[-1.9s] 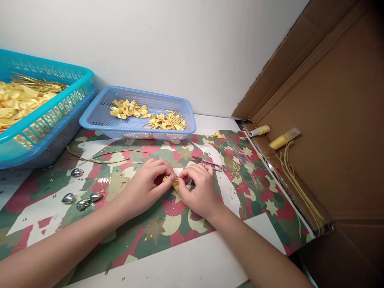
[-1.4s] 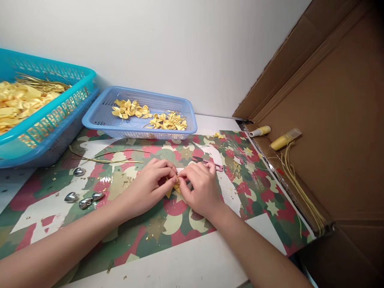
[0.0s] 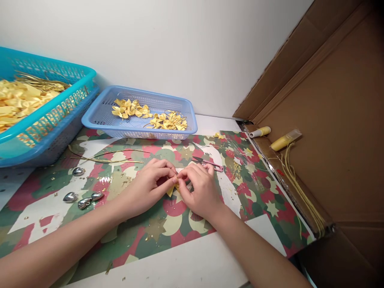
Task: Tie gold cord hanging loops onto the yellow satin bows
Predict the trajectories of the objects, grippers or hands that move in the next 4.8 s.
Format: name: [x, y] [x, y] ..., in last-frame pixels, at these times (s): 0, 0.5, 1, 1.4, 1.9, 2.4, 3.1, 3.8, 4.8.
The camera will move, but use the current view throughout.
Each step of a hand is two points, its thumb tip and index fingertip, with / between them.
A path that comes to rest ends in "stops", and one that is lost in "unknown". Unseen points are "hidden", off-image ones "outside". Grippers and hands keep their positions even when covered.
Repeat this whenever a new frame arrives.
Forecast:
left hand: [178, 177]/[174, 189] [178, 178]/[173, 190] [178, 179]/[172, 191] [179, 180]/[175, 190] [179, 177]/[176, 187] [176, 177]/[179, 181] [172, 175]/[172, 181] [176, 175]/[172, 184] [174, 172]/[167, 183]

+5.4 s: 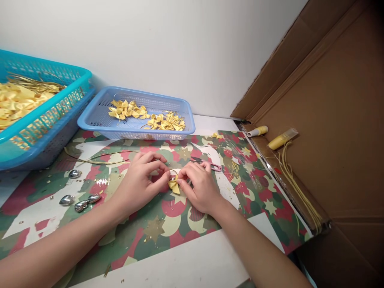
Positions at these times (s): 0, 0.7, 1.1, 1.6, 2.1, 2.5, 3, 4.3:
left hand: [169, 170]/[167, 178] [174, 173]/[172, 174] [179, 174]/[173, 181] stops
right hand: [180, 177]/[181, 184] [178, 173]/[179, 178] [178, 171]/[177, 176] [178, 170]/[178, 176] [178, 170]/[178, 177] [177, 177]/[179, 180] [180, 180]/[180, 185] [180, 174]/[181, 176]

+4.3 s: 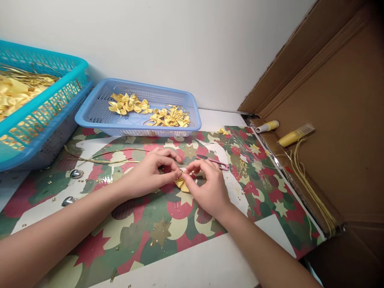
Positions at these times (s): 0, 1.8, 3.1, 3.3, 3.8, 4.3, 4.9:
yellow satin bow with gold cord loop: [182, 183] [178, 189] [177, 192] [181, 190] [180, 191] stops

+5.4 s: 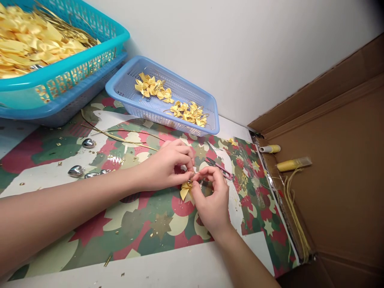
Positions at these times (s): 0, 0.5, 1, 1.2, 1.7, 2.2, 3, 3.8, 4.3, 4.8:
right hand: [196, 182]/[199, 178] [194, 180]/[198, 178] [195, 182]/[196, 180] [195, 184]/[196, 183] [195, 185]/[195, 186] [194, 184]/[196, 185] [194, 184]/[199, 186] [194, 186]/[199, 180] unknown

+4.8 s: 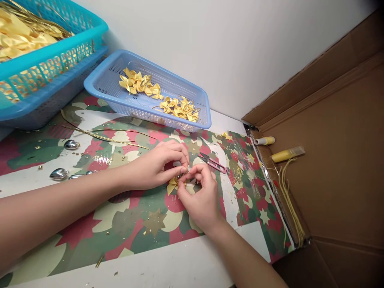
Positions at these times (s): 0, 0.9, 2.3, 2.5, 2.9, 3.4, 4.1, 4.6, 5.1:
yellow satin bow with gold cord loop: [173, 185] [176, 184] [181, 182] [181, 182] [180, 183] [181, 184] [189, 175] stops
pink thread snips: [213, 163] [213, 163] [197, 178] [196, 178] [196, 178] [215, 162] [217, 165] stops
left hand: [187, 167]/[184, 175] [189, 168]/[184, 175] [186, 160]/[181, 167] [186, 160]/[181, 167] [187, 160]/[181, 168] [179, 149]/[180, 148] [184, 175]/[175, 179] [183, 170]/[183, 175] [184, 166]/[180, 177]
right hand: [184, 182]/[189, 177] [183, 179]/[189, 174] [197, 180]/[198, 184] [194, 180]/[195, 182] [195, 179]/[196, 183] [206, 163]/[209, 158] [202, 171]/[198, 177] [195, 179]/[197, 183] [202, 176]/[205, 187]

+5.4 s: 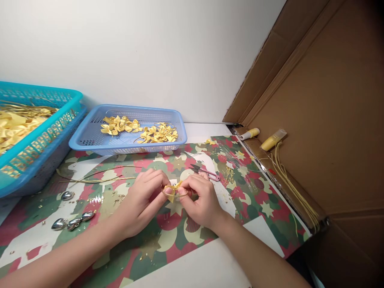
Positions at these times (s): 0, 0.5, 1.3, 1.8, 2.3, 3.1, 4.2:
yellow satin bow with gold cord loop: [174, 190] [174, 188] [174, 191] [176, 192] [169, 176] hidden hidden
left hand: [168, 187]/[165, 198] [166, 189]/[167, 198] [164, 184]/[165, 199] [168, 186]/[164, 199] [161, 172]/[156, 185] [124, 145]/[129, 142] [51, 238]/[64, 225]
right hand: [182, 188]/[187, 198] [181, 195]/[184, 196] [182, 180]/[188, 197] [184, 179]/[184, 194] [184, 172]/[185, 185] [181, 181]/[181, 189] [224, 207]/[218, 194]

